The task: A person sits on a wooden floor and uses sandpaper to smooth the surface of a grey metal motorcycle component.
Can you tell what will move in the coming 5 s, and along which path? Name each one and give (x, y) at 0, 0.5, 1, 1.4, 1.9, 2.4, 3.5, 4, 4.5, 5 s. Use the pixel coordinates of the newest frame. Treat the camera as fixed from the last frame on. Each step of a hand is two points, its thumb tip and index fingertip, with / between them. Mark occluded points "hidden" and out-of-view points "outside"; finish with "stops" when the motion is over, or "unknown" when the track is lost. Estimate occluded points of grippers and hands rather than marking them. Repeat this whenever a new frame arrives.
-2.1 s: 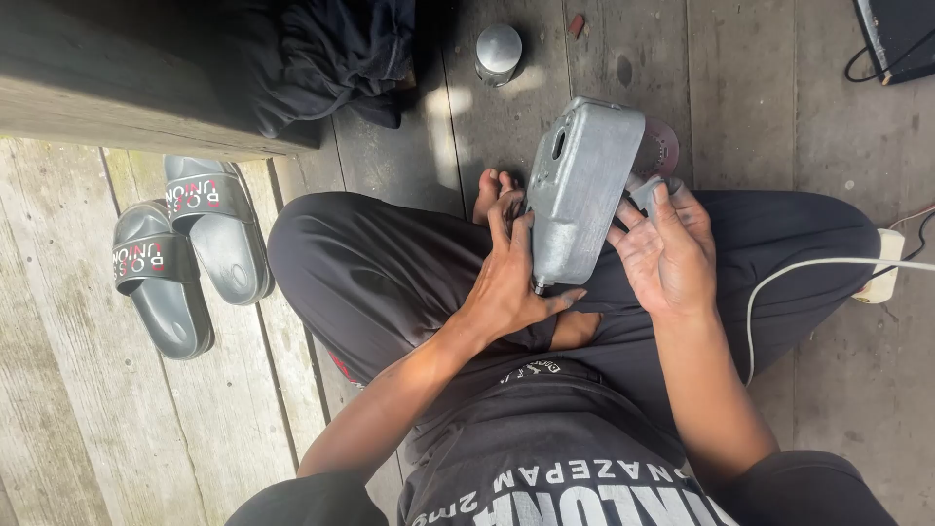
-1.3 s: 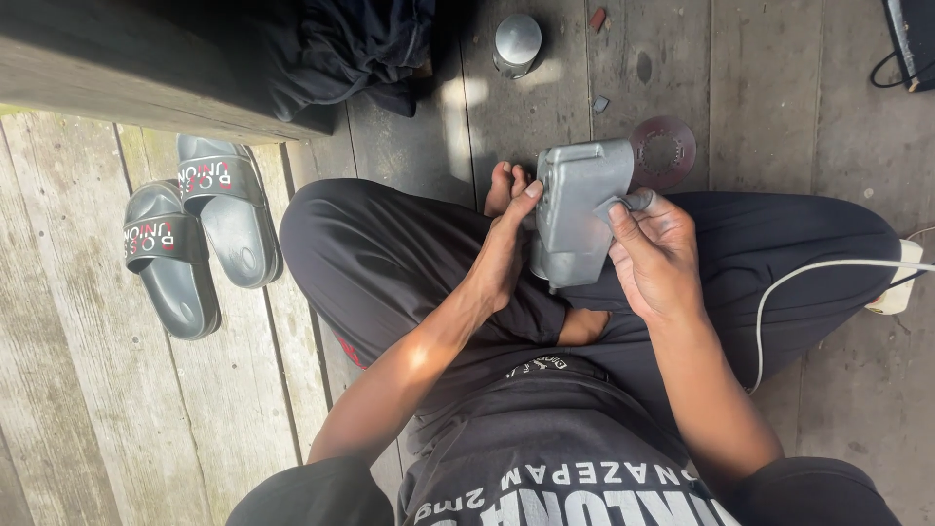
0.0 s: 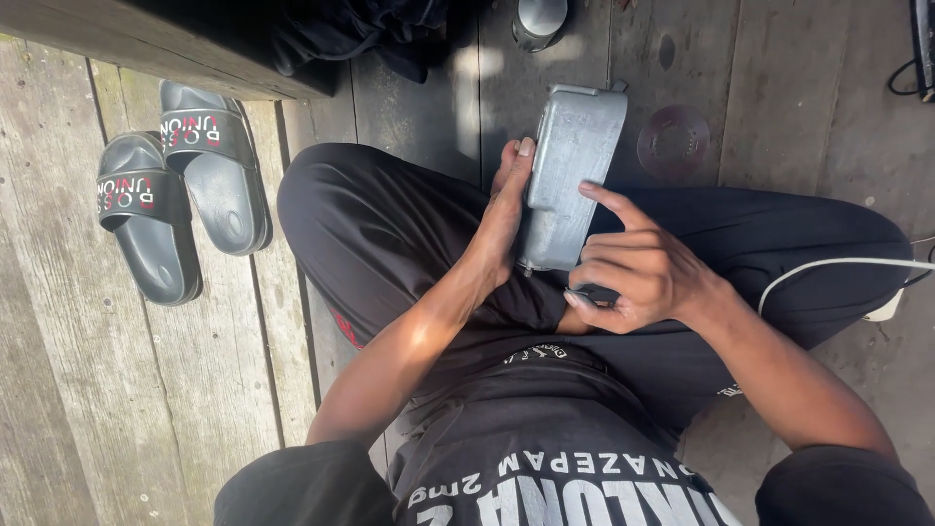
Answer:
grey metal motorcycle component: (571, 178) (559, 169) (571, 164) (574, 182) (574, 187) (552, 171) (576, 181) (567, 194) (580, 188) (590, 209)
small grey piece of sandpaper: (593, 295) (608, 228) (582, 227) (593, 217) (598, 185) (567, 237) (590, 181) (570, 217) (591, 174) (600, 159)
left hand: (534, 138)/(518, 138) (522, 130)/(516, 139) (524, 151)/(526, 145) (527, 167)/(524, 149) (528, 177)/(523, 153) (513, 138)/(533, 165) (526, 178)/(523, 147) (522, 179)/(549, 207) (534, 184)/(536, 156) (549, 196)/(542, 247)
right hand: (568, 289)/(577, 276) (593, 233)/(603, 226) (567, 236)/(586, 216) (577, 226)/(593, 222) (592, 177)/(602, 180) (555, 239)/(568, 237) (585, 192)/(589, 209) (558, 211)/(571, 241) (579, 169)/(591, 187) (589, 155)/(598, 171)

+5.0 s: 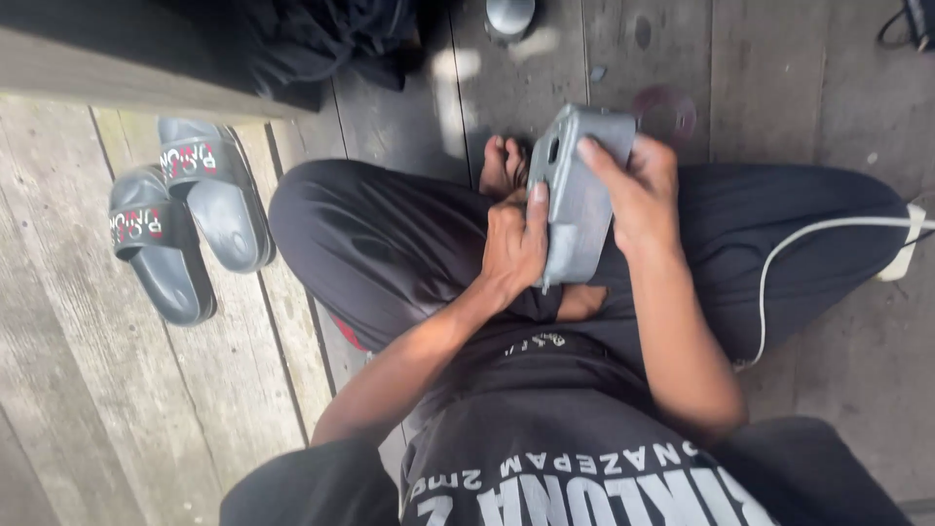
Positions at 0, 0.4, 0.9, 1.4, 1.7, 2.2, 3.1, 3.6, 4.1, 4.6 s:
grey metal motorcycle component: (581, 194) (590, 184) (590, 191) (599, 204) (606, 209) (604, 215) (591, 198) (571, 167) (573, 176) (576, 210)
small grey piece of sandpaper: (587, 143) (568, 207) (579, 191) (602, 215) (606, 217) (604, 200) (591, 252) (568, 249) (569, 234) (592, 178)
left hand: (538, 185)/(538, 235) (545, 174)/(544, 229) (548, 180)/(543, 240) (563, 186)/(553, 244) (567, 186)/(555, 255) (571, 192)/(552, 257) (538, 184)/(537, 246) (518, 174)/(522, 162) (519, 175)/(525, 150) (523, 200)/(537, 252)
right hand: (575, 140)/(586, 156) (547, 213)/(568, 217) (570, 195)/(573, 207) (586, 215)/(596, 217) (592, 221)/(602, 218) (601, 204)/(608, 208) (580, 254)/(583, 232) (568, 258)/(572, 218) (550, 231)/(582, 194) (579, 170)/(596, 152)

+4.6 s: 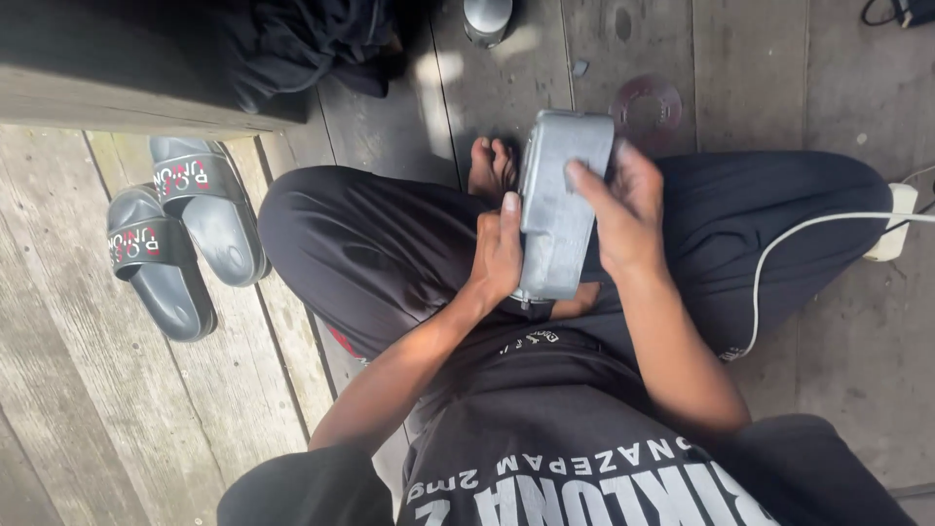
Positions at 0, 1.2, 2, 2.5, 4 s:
grey metal motorcycle component: (562, 205) (587, 233) (589, 225) (581, 222) (562, 186)
small grey piece of sandpaper: (574, 171) (636, 213) (666, 175) (640, 175) (566, 217)
left hand: (508, 197)/(527, 248) (554, 242)/(518, 269) (566, 247)/(519, 263) (538, 216)/(519, 264) (518, 183)/(530, 240)
right hand: (560, 164)/(576, 145) (636, 201)/(616, 206) (680, 171)/(654, 196) (641, 176)/(613, 196) (545, 222)/(559, 207)

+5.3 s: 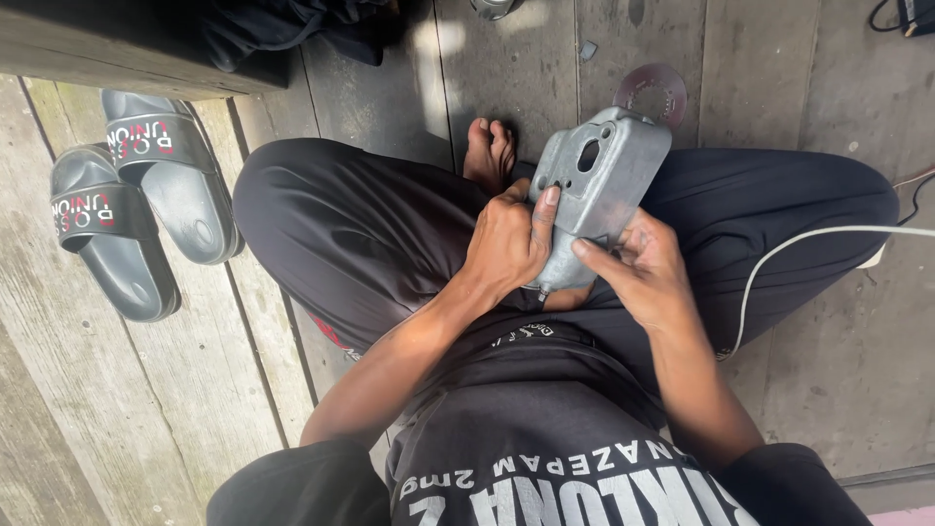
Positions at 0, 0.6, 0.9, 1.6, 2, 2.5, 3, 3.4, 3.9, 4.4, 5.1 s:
grey metal motorcycle component: (595, 193) (583, 181) (591, 188) (599, 208) (602, 229) (600, 231) (602, 225) (601, 220) (583, 151) (537, 104) (580, 139)
small grey piece of sandpaper: (587, 244) (591, 233) (573, 235) (601, 252) (655, 199) (630, 192) (581, 251) (601, 249) (654, 175) (751, 41) (646, 78)
left hand: (551, 195)/(518, 243) (521, 170)/(528, 233) (546, 186)/(525, 243) (556, 194)/(526, 250) (565, 213)/(531, 263) (555, 210)/(531, 265) (552, 203)/(530, 258) (552, 194)/(523, 256) (583, 246)/(546, 185) (539, 232)/(502, 160) (551, 266)/(526, 183)
right hand: (570, 249)/(580, 221) (600, 231)/(588, 212) (560, 238)/(573, 226) (587, 254)/(591, 249) (654, 194)/(647, 201) (618, 188)/(630, 192) (566, 250)/(592, 258) (577, 244)/(602, 257) (585, 161)/(578, 170) (729, 53)/(761, 22) (630, 101)/(634, 86)

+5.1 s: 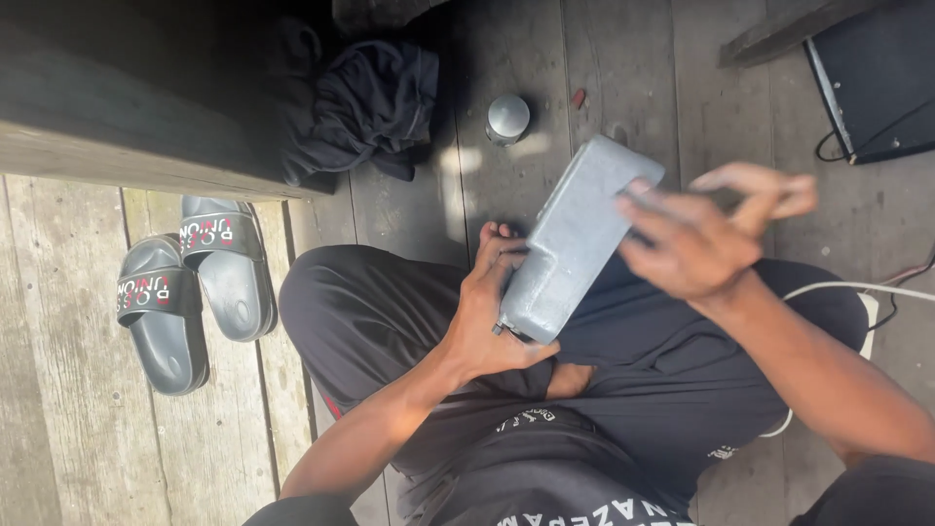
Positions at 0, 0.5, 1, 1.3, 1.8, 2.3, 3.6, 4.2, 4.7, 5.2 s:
grey metal motorcycle component: (579, 238) (576, 240) (590, 242) (591, 253) (590, 259) (597, 262) (597, 270) stops
small grey piece of sandpaper: (628, 196) hidden hidden hidden hidden hidden (660, 232) hidden hidden hidden
left hand: (556, 338)/(536, 270) (552, 331)/(534, 276) (557, 328)/(550, 265) (559, 332)/(548, 276) (567, 339)/(551, 277) (564, 348)/(556, 285) (565, 363)/(557, 287) (576, 358)/(565, 290) (564, 361)/(559, 288) (569, 358)/(563, 297)
right hand: (617, 212)/(619, 201) (605, 247)/(593, 234) (576, 319)/(572, 295) (590, 319)/(572, 315) (632, 242)/(623, 238) (627, 255)/(625, 242) (654, 242)/(655, 240) (614, 308)/(604, 303) (644, 265)/(634, 265) (631, 269)/(632, 257)

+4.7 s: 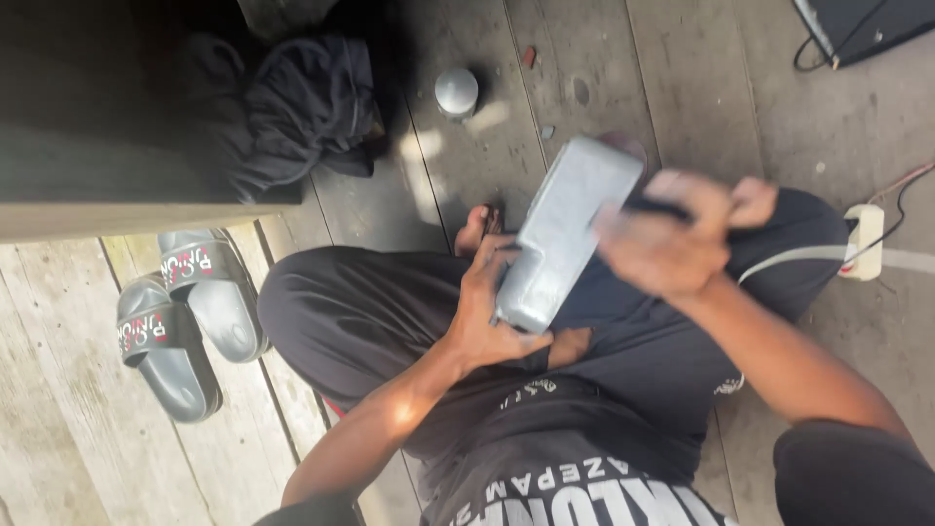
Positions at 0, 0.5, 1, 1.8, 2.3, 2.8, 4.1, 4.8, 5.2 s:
grey metal motorcycle component: (565, 234) (567, 239) (578, 244) (577, 240) (568, 236) (568, 228) (587, 229) (576, 231) (580, 238)
left hand: (546, 332)/(527, 261) (549, 328)/(533, 268) (555, 331)/(537, 267) (551, 320)/(532, 261) (549, 323)/(528, 264) (549, 313)/(528, 256) (562, 321)/(540, 249) (560, 333)/(528, 257) (570, 337)/(539, 263)
right hand: (604, 221)/(593, 224) (595, 227)/(595, 215) (562, 286)/(543, 269) (567, 260)/(542, 262) (594, 215)/(581, 209) (544, 314)/(539, 311) (552, 333)/(544, 290) (633, 201)/(621, 212) (612, 234)/(602, 233)

